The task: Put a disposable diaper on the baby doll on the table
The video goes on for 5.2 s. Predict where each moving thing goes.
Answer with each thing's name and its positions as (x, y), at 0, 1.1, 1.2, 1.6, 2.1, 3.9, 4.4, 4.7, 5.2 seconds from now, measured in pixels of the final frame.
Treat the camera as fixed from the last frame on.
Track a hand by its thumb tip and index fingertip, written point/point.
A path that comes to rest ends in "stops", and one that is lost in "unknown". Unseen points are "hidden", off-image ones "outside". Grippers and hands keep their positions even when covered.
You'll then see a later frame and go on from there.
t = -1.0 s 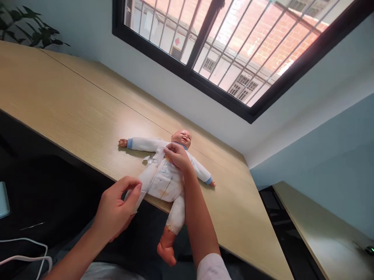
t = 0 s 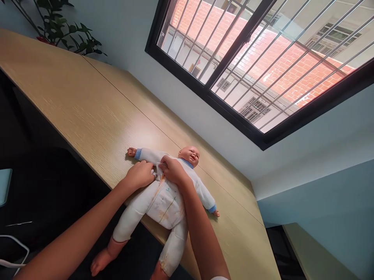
right hand: (161, 165)/(161, 166) (159, 171)/(163, 178) (160, 171)/(163, 178) (164, 172)/(161, 174) (171, 169)/(164, 163) unknown

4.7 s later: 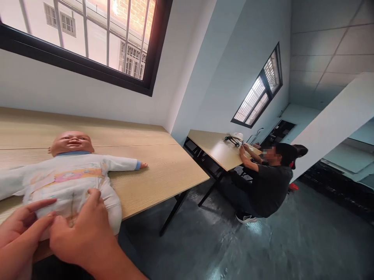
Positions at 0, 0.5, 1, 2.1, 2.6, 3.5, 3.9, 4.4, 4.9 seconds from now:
white printed disposable diaper: hidden (65, 198) (61, 197) (61, 205) (56, 206) (54, 206) (48, 205) (55, 222) (63, 207)

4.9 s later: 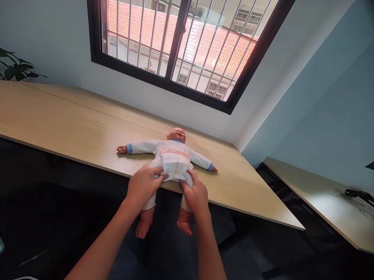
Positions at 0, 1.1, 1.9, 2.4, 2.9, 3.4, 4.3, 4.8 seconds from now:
left hand: (167, 173)/(163, 176) (160, 172)/(161, 167) (157, 177)/(153, 168) (164, 166)/(162, 159) (182, 162)/(186, 154) (182, 161)/(185, 155) (196, 166)/(192, 170) (196, 168)/(193, 170)
right hand: (182, 181)/(184, 171) (201, 179)/(198, 182) (198, 178)/(198, 189) (194, 164)/(194, 167) (186, 156)/(190, 158) (186, 153)/(191, 160) (197, 158)/(199, 161) (196, 157)/(198, 161)

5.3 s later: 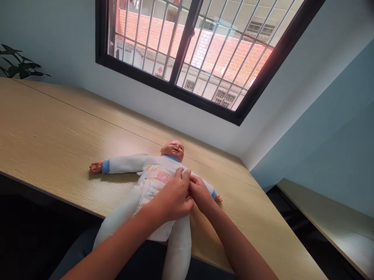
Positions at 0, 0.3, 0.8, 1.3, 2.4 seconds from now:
white printed disposable diaper: (158, 196) (164, 204) (159, 201) (159, 201) (157, 211)
left hand: (187, 196)/(193, 185) (164, 181)/(169, 173) (155, 186)/(156, 178) (159, 173)/(148, 180) (159, 193)/(144, 190)
right hand: (185, 180)/(185, 184) (188, 184)/(188, 187) (186, 187)/(184, 192) (180, 186)/(185, 195) (179, 199)/(183, 204)

